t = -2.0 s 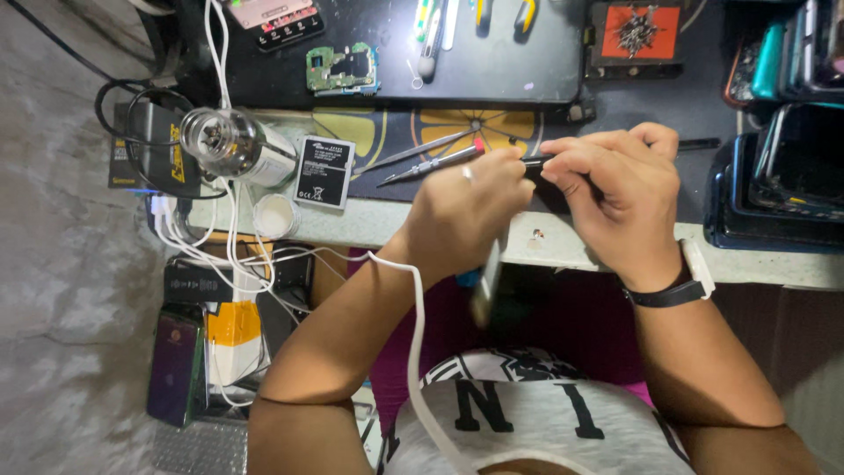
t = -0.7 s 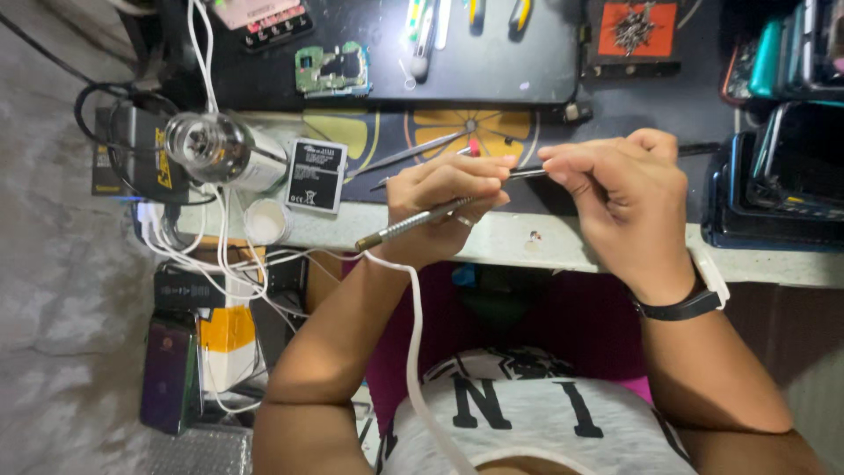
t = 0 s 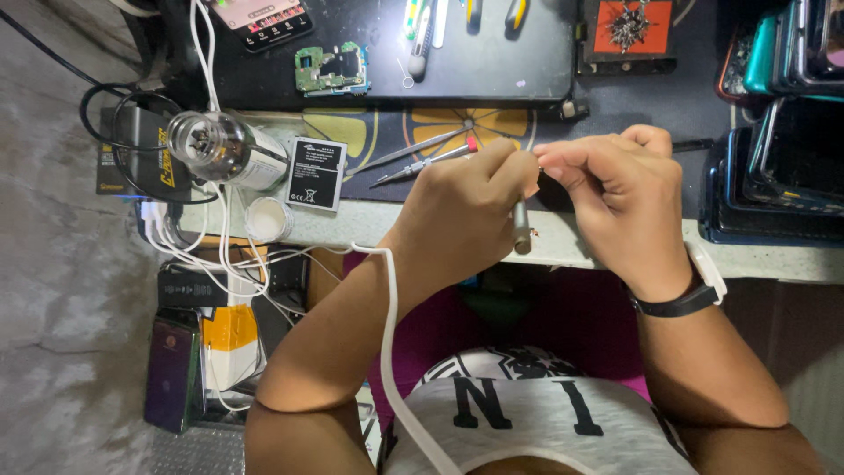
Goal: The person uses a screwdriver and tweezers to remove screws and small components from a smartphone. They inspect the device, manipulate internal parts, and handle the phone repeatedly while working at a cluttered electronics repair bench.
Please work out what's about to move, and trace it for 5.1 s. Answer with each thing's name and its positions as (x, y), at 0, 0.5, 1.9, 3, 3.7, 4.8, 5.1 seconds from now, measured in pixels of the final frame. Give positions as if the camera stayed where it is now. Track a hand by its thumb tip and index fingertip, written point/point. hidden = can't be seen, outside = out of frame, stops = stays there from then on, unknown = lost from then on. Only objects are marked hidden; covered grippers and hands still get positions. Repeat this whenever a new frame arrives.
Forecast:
black smartphone: (597, 169) (597, 168) (595, 166) (596, 146) (596, 151) (571, 152) (567, 159)
metal precision knife with brass end: (522, 214) (452, 209) (437, 194) (473, 133) (497, 136) (505, 135) (496, 146)
thin flat metal pry tool: (406, 150) (406, 150) (406, 150) (406, 150) (406, 150) (431, 133) (421, 145)
left hand: (515, 199)/(523, 183) (511, 183)/(506, 179) (518, 180)/(511, 178) (523, 146)/(512, 136) (526, 147)/(517, 135) (410, 140)/(406, 140) (414, 182)/(438, 139)
right hand: (548, 160)/(550, 162) (548, 155)/(546, 156) (551, 153)/(554, 158) (557, 149)/(562, 149) (539, 154)/(551, 160) (517, 170)/(528, 134) (502, 162)/(513, 147)

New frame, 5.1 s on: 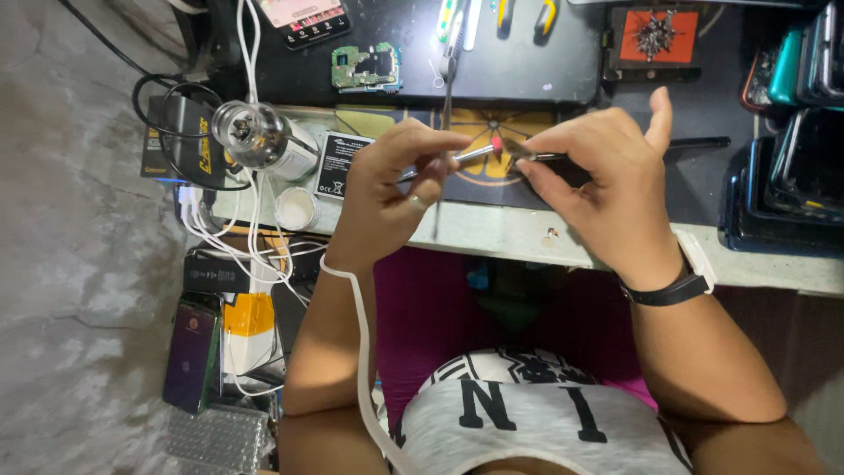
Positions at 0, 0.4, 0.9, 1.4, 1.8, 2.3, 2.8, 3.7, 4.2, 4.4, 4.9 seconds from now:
black smartphone: (587, 164) (596, 154) (599, 158) (598, 157) (599, 159) (596, 160) (595, 157) (618, 149) (622, 152) stops
metal precision knife with brass end: (517, 149) (599, 105) (617, 105) (613, 105) (611, 111) (608, 110) (612, 105) (667, 94) (689, 146) (669, 173) (674, 150)
thin flat metal pry tool: (444, 145) (426, 160) (451, 144) (469, 187) (513, 153) (521, 145) (522, 135) (478, 149) (466, 156) (468, 156) (474, 161)
left hand: (435, 181)/(462, 139) (457, 162)/(457, 146) (503, 152)/(496, 137) (517, 171)/(516, 161) (517, 160)/(527, 147) (530, 152)/(528, 141) (542, 144)/(529, 140) (519, 151)/(505, 141) (514, 155)/(505, 146) (512, 155)/(509, 148) (518, 160)/(510, 151)
right hand: (523, 165)/(534, 150) (540, 142)/(554, 148) (546, 145)/(558, 145) (542, 145)/(553, 150) (546, 149)/(555, 147) (544, 147)/(557, 147) (546, 146)/(559, 142) (584, 133)/(595, 110) (583, 161)/(589, 160) (572, 165)/(584, 158) (574, 159)/(581, 155)

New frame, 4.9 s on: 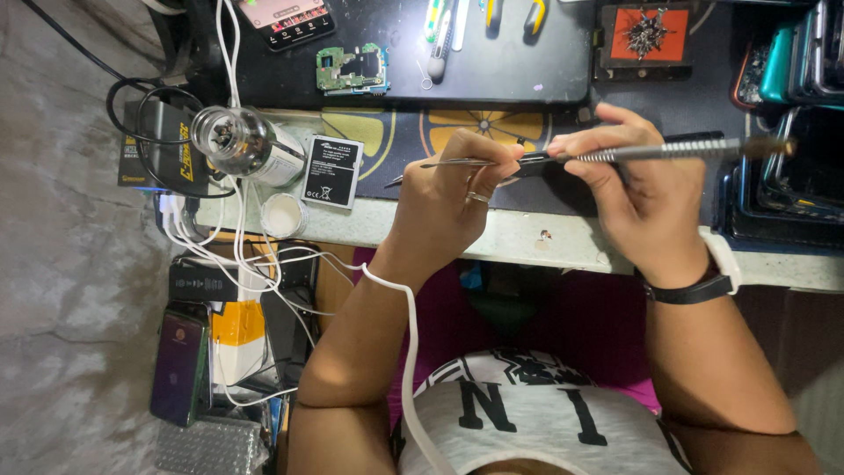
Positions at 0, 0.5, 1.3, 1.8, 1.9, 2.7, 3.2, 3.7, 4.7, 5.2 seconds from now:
black smartphone: (613, 156) (606, 161) (603, 165) (601, 168) stops
metal precision knife with brass end: (666, 149) (633, 149) (634, 142) (630, 144) (631, 143) (623, 135) (626, 126) stops
thin flat metal pry tool: (466, 162) (469, 171) (424, 170) (467, 231) (474, 258) (467, 184) (489, 208) (518, 178) (517, 157) (487, 201)
left hand: (511, 161)/(501, 152) (513, 171)/(508, 164) (484, 166)/(471, 156) (517, 194)/(517, 189) (514, 206)/(523, 197) (511, 178)/(506, 174) (520, 188)/(521, 174) (528, 174)/(529, 170) (529, 171)/(526, 157) (511, 184)/(515, 174)
right hand: (566, 159)/(573, 155) (554, 161)/(563, 153) (558, 163)/(563, 153) (557, 164)/(560, 153) stops

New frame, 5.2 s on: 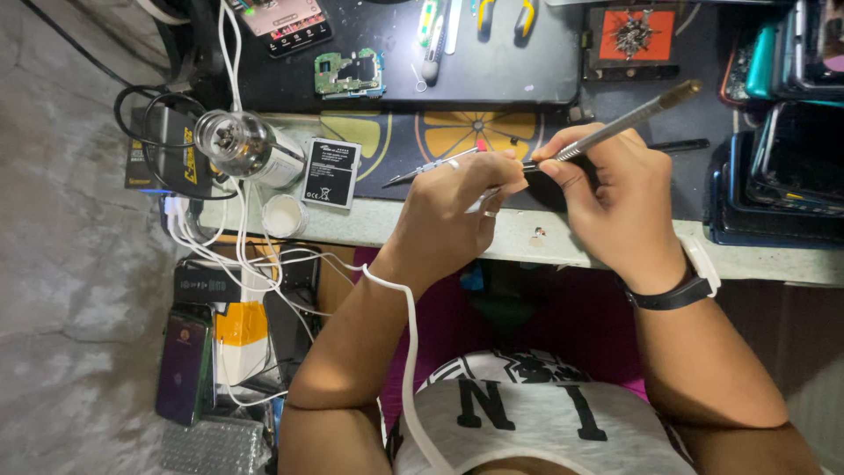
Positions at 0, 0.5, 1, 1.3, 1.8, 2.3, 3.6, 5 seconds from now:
black smartphone: (588, 165) (587, 161) (587, 161) (591, 154) (588, 150) (581, 156) (605, 154) (618, 159)
metal precision knife with brass end: (617, 125) (620, 132) (607, 145) (691, 120) (700, 99) (687, 112) (713, 127) (709, 131)
thin flat metal pry tool: (483, 201) (439, 185) (451, 193) (450, 176) (420, 171) (408, 169) (554, 194) (567, 164)
left hand: (507, 183)/(510, 173) (492, 176)/(480, 166) (498, 180)/(499, 175) (498, 167)/(495, 159) (473, 167)/(459, 158) (449, 164)/(449, 155) (586, 176)/(585, 161) (599, 166)/(602, 161)
right hand: (549, 162)/(550, 149) (547, 161)/(552, 148) (551, 157)/(556, 150) (597, 142)/(606, 136) (608, 134)/(614, 133) (601, 141)/(606, 139) (622, 148)/(632, 139) (638, 150)/(648, 137)

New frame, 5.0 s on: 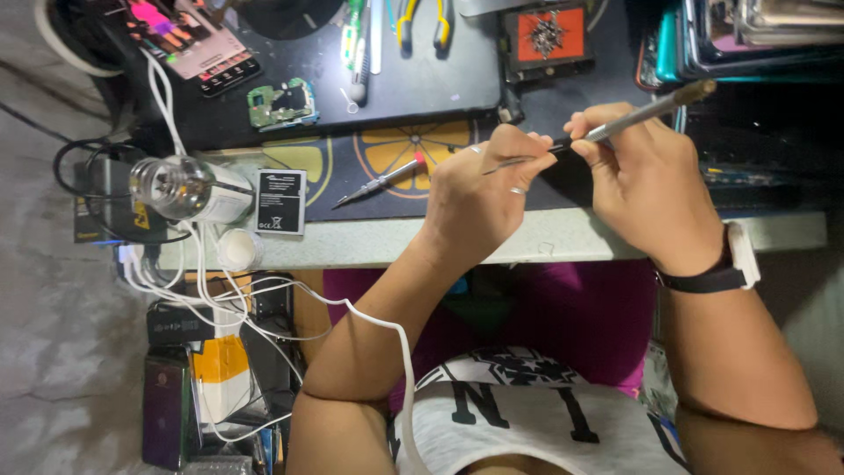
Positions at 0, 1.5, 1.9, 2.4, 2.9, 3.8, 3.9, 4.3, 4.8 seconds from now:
black smartphone: (559, 152) (540, 176) (545, 154) (541, 154) (549, 159) (545, 164) (545, 156) stops
metal precision knife with brass end: (638, 115) (596, 148) (675, 109) (653, 78) (642, 115) (643, 96) (648, 100) (729, 79) (710, 118)
thin flat metal pry tool: (512, 162) (500, 172) (500, 168) (488, 159) (527, 183) (513, 166) (508, 155) (511, 154) (510, 142)
left hand: (541, 161)/(543, 156) (533, 167)/(537, 165) (538, 165)/(536, 161) (535, 155)/(523, 148) (555, 169)/(551, 162) (545, 166)/(545, 163) (543, 159)/(543, 159) (541, 162)/(546, 160) (540, 150)/(539, 153)
right hand: (577, 141)/(584, 127) (571, 158)/(576, 139) (585, 137)/(594, 129) (581, 134)/(577, 126) (579, 144)/(580, 129) (580, 139)/(579, 123) (582, 138)/(582, 123) (628, 115)/(623, 107) (606, 135)/(602, 132)

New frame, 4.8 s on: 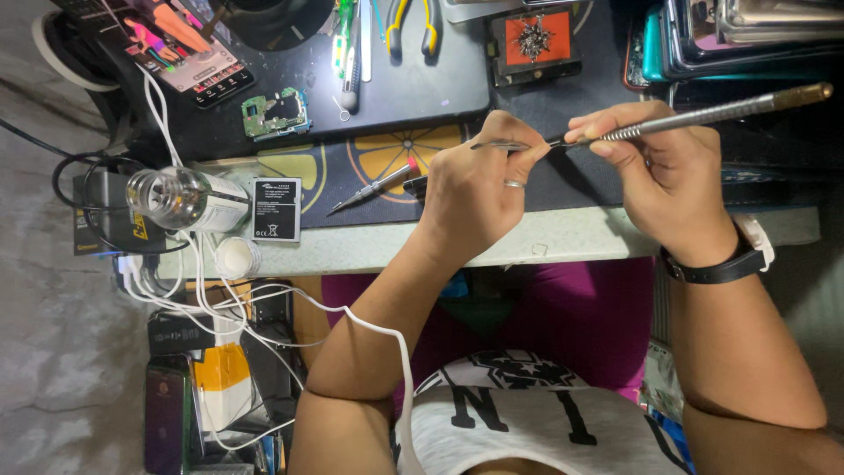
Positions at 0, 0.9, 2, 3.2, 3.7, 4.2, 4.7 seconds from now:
black smartphone: (538, 156) (539, 157) (541, 158) (523, 158) (515, 152) stops
metal precision knife with brass end: (699, 116) (681, 104) (661, 123) (683, 74) (688, 67) (617, 101) (742, 43)
thin flat metal pry tool: (502, 145) (511, 157) (538, 190) (524, 142) (510, 127) (512, 124) (501, 105)
left hand: (532, 152)/(532, 154) (537, 164)/(539, 164) (552, 170)/(556, 162) (539, 157)/(554, 152) (543, 137)/(528, 139) (546, 135)/(529, 145) (541, 118)/(522, 114)
right hand: (597, 135)/(594, 133) (588, 131)/(589, 132) (589, 140)/(587, 134) (596, 118)/(594, 120) (598, 114)/(593, 108) (575, 126)/(570, 113) (673, 64)/(665, 58)

